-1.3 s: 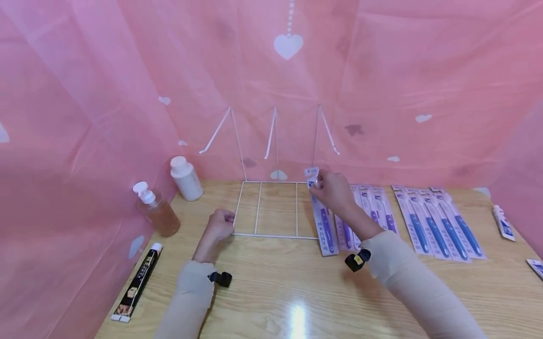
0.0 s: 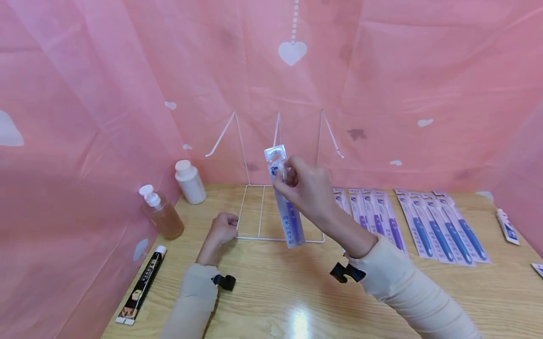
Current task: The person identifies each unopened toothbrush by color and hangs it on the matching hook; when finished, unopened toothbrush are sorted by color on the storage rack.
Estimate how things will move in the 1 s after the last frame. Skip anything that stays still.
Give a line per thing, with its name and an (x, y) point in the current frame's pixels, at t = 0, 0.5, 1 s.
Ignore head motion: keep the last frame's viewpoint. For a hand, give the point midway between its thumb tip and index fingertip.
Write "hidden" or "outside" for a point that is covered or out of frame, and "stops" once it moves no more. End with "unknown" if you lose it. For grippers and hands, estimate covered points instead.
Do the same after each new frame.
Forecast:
packaged purple toothbrush: (286, 200) (280, 186) (277, 166)
right hand: (291, 175) (284, 163) (284, 141)

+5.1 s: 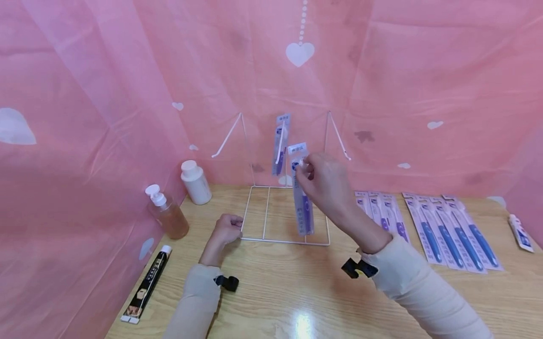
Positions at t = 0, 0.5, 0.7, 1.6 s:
packaged purple toothbrush: (302, 191) (292, 197) (290, 196) (285, 171)
right hand: (310, 168) (298, 174) (295, 173) (294, 150)

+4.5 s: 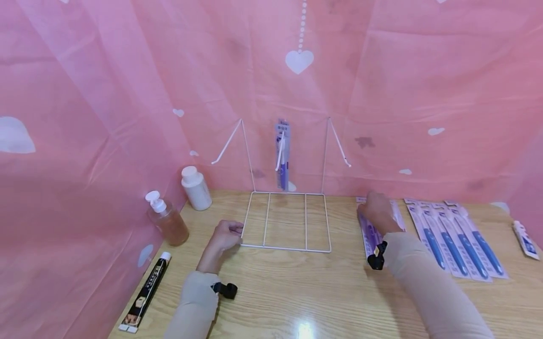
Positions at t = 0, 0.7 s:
packaged purple toothbrush: (369, 232) (362, 219)
right hand: (373, 208) (373, 191)

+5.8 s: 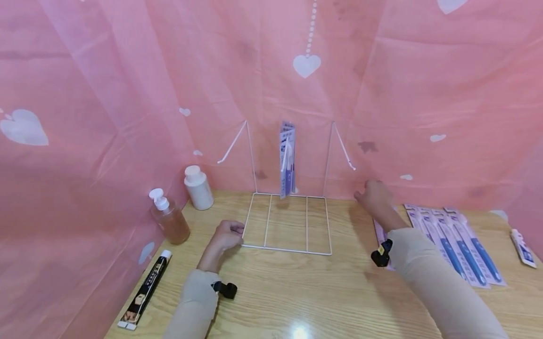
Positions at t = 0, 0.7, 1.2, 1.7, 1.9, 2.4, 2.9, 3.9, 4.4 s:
packaged purple toothbrush: (379, 234) (379, 234) (381, 236) (373, 230) (366, 225) (343, 218) (320, 210) (295, 204) (289, 180)
right hand: (370, 194) (388, 213) (386, 211) (378, 202) (372, 198) (348, 194) (325, 188) (298, 179) (299, 163)

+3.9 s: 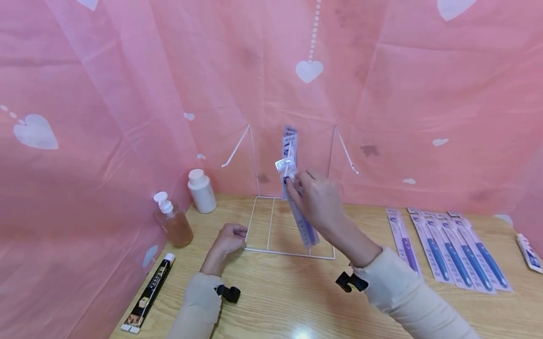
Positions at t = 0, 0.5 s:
packaged purple toothbrush: (298, 207) (292, 183)
right hand: (301, 183) (301, 167)

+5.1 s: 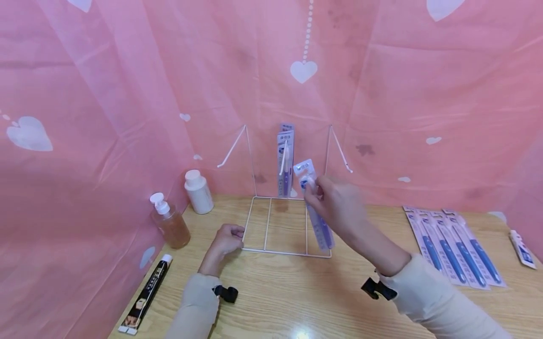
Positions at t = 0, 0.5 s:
packaged purple toothbrush: (316, 207) (298, 205)
right hand: (323, 193) (303, 189)

